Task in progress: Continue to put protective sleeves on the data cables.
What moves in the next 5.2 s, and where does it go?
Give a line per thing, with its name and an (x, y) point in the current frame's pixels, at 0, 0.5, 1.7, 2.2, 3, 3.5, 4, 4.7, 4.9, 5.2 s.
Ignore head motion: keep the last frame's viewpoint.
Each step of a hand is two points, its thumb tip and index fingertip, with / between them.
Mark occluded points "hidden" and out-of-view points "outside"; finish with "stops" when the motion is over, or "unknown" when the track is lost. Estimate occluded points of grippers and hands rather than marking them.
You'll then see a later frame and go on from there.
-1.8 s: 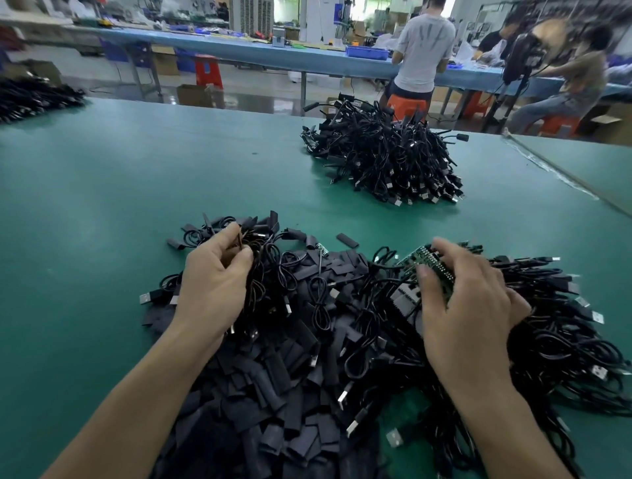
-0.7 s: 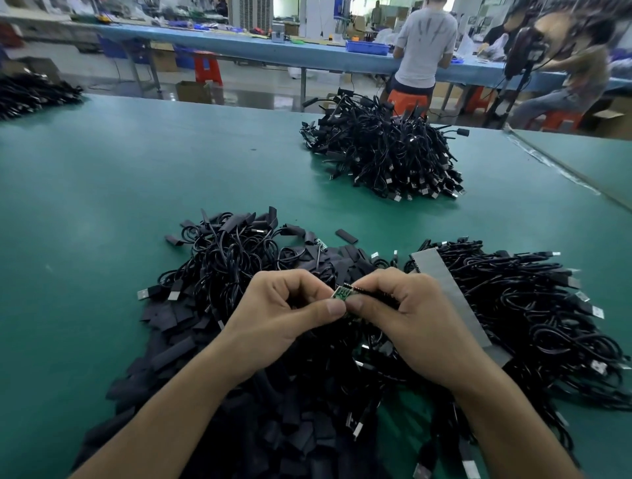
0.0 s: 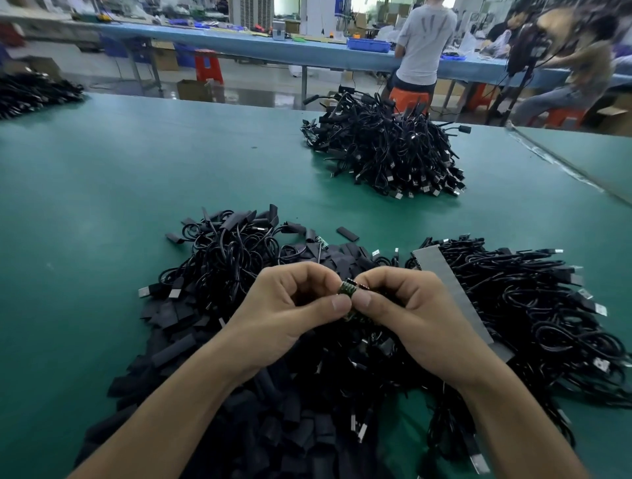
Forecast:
green circuit board panel with attached black cables: (352, 294) (347, 298) (470, 260) (467, 284) stops
black USB cable with small green board: hidden hidden (254, 266) (258, 262) (299, 293) (308, 299) (314, 297) (316, 288) (324, 299) (316, 292)
flat black protective sleeve: hidden hidden hidden hidden hidden (336, 343) (342, 318) (337, 322) (340, 315) (339, 317)
left hand: (352, 306)/(346, 296) (349, 314)/(338, 297) (243, 199)/(253, 210) (245, 195)/(254, 175) (307, 295)/(306, 276) (314, 302)/(322, 285) (335, 300)/(332, 282) (339, 320)/(331, 266) (336, 318)/(333, 278) (331, 308)/(323, 272)
right hand: (349, 296)/(346, 301) (343, 297)/(339, 303) (436, 236)/(442, 232) (326, 314)/(321, 292) (300, 382)/(317, 328) (336, 352)/(319, 331) (345, 326)/(338, 267) (340, 333)/(328, 304) (344, 328)/(334, 297) (325, 356)/(332, 305)

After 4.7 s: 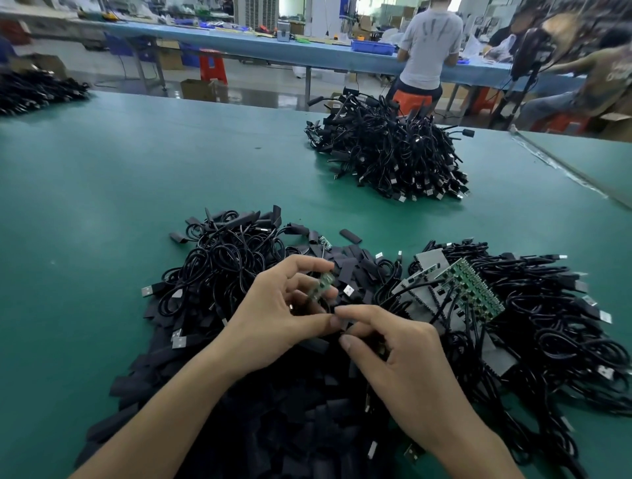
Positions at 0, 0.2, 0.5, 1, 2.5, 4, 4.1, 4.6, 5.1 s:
black USB cable with small green board: (320, 290) (328, 302) (320, 295) (327, 297) (321, 279) (315, 278) (308, 270) (307, 269) (327, 280)
flat black protective sleeve: (341, 326) (344, 319) (343, 320) (352, 332) (337, 316) (356, 328) (357, 328) hidden hidden
flat black protective sleeve: hidden hidden hidden hidden hidden hidden hidden (319, 361) (359, 312)
left hand: (343, 324)/(335, 269) (340, 322)/(337, 281) (335, 311)/(327, 275) (343, 318)/(333, 278) (329, 285)/(325, 266) (325, 290)/(317, 265) (316, 280)/(308, 258) (303, 269)/(311, 261) (334, 291)/(329, 270)
right hand: (343, 337)/(332, 307) (347, 332)/(338, 300) (328, 360)/(336, 309) (337, 340)/(340, 316) (345, 321)/(342, 340) (346, 338)/(349, 312) (342, 343)/(349, 306) (300, 366)/(296, 342) (370, 308)/(364, 313)

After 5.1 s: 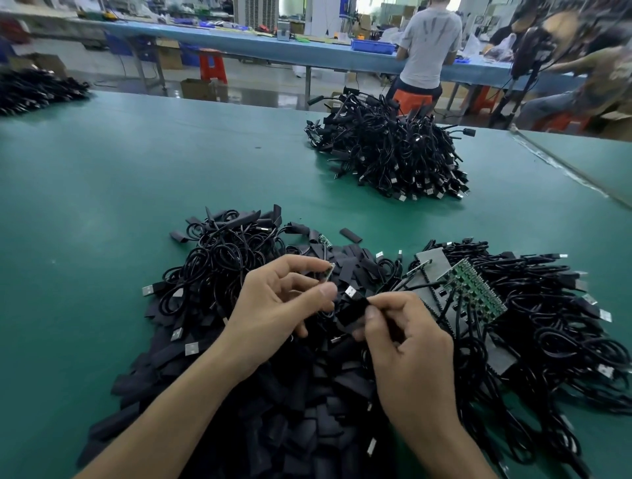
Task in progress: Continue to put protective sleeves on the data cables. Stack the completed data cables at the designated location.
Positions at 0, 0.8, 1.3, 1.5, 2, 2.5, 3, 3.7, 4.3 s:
black USB cable with small green board: (327, 278) (332, 296) (337, 304) (334, 299) (312, 272) (310, 271) (310, 269) (328, 284) (328, 301)
flat black protective sleeve: (358, 310) (353, 333) (359, 331) (356, 334) hidden hidden hidden hidden hidden
flat black protective sleeve: hidden hidden hidden hidden hidden (346, 257) (332, 301) (356, 302) (367, 307)
left hand: (334, 289)/(329, 269) (340, 325)/(335, 286) (342, 329)/(338, 287) (341, 318)/(334, 285) (313, 285)/(310, 266) (313, 285)/(309, 266) (316, 283)/(311, 265) (328, 302)/(328, 283) (315, 306)/(329, 294)
right hand: (369, 306)/(363, 311) (330, 349)/(339, 316) (331, 344)/(338, 310) (332, 346)/(338, 326) (353, 273)/(348, 259) (340, 249)/(340, 252) (320, 306)/(323, 289) (340, 309)/(345, 283) (350, 317)/(352, 292)

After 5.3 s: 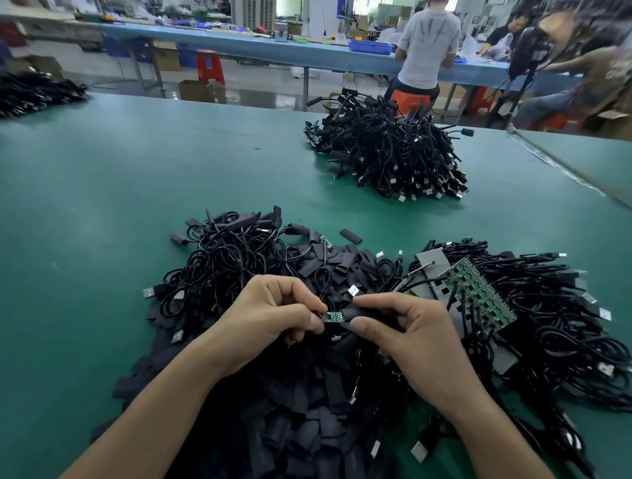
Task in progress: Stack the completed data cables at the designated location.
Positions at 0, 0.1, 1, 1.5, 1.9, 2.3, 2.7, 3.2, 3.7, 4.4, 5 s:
green circuit board panel with attached black cables: (479, 294) (479, 294) (479, 294) (479, 294) (479, 294) (479, 294) (479, 294) (470, 278) (365, 286) (352, 314) (346, 321)
black USB cable with small green board: (331, 317) (329, 317) (329, 320) (329, 325) (327, 320) (325, 316) (331, 300) (246, 269) (238, 261) stops
flat black protective sleeve: (363, 314) (362, 317) (356, 320) (353, 326) (344, 314) (339, 310) (375, 280) (251, 207) (243, 222) stops
left hand: (322, 330)/(327, 317) (316, 325)/(326, 314) (333, 326)/(329, 307) (326, 325)/(327, 312) (323, 320)/(321, 306) (321, 318)/(318, 307) (340, 310)/(328, 306) (231, 229)/(245, 253) (326, 269)/(321, 252) (352, 322)/(347, 319) (349, 312)/(344, 311)
right hand: (353, 329)/(350, 302) (351, 334)/(348, 307) (345, 329)/(345, 309) (343, 332)/(342, 313) (344, 322)/(355, 295) (348, 322)/(351, 297) (390, 279)/(397, 278) (441, 271)/(465, 246) (368, 289)/(364, 281) (346, 313)/(346, 313) (338, 312)/(347, 319)

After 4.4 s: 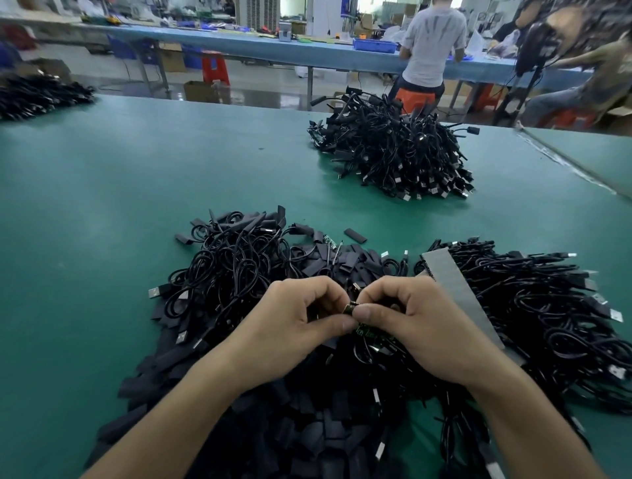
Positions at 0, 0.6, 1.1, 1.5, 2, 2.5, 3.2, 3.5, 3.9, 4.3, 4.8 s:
green circuit board panel with attached black cables: (355, 314) (349, 321) (466, 271) (474, 285) stops
black USB cable with small green board: hidden hidden (270, 253) (307, 261) (322, 293) (329, 305) (309, 288) (296, 282) (299, 286) stops
black USB cable with small green board: hidden hidden (290, 256) (274, 252) (275, 274) stops
flat black protective sleeve: hidden hidden hidden hidden hidden (353, 303) (343, 315) (346, 318) stops
left hand: (355, 322)/(350, 319) (353, 312)/(348, 311) (258, 214)/(270, 214) (299, 262)/(314, 242) (317, 293)/(329, 277) (319, 304)/(330, 292) (332, 316)/(333, 303) (326, 315)/(327, 291) (329, 319)/(330, 299) stops
right hand: (350, 312)/(350, 312) (341, 312)/(350, 319) (440, 269)/(429, 235) (327, 336)/(331, 295) (337, 335)/(340, 326) (349, 313)/(348, 300) (341, 316)/(336, 312) (328, 328)/(335, 301) (331, 327)/(333, 306) stops

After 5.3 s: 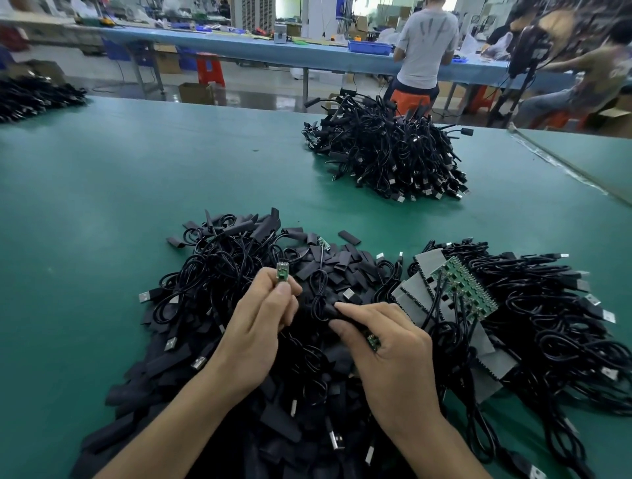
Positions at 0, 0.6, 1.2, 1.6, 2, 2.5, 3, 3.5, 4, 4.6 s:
black USB cable with small green board: (282, 274) (306, 318) (304, 321) (301, 324) (304, 326) (306, 322) (313, 315) (315, 323) stops
black USB cable with small green board: (276, 280) (288, 281) (293, 282) stops
flat black protective sleeve: (344, 316) (336, 320) (333, 324) (332, 333) (332, 332) (332, 330) (340, 317) (334, 328) stops
left hand: (285, 279)/(303, 296) (295, 311)/(318, 319) (297, 312)/(320, 319) (296, 311)/(319, 316) (296, 315)/(314, 319) (302, 308)/(313, 313) (305, 302)/(301, 315) (314, 314)/(315, 324) (310, 316)/(313, 322) (311, 318)/(315, 327)
right hand: (335, 320)/(335, 300) (334, 326)/(330, 305) (327, 331)/(323, 306) (320, 339)/(318, 314) (325, 338)/(322, 315) (321, 336)/(323, 312) (335, 325)/(333, 303) (326, 335)/(323, 309) (330, 329)/(329, 306) (326, 334)/(327, 308)

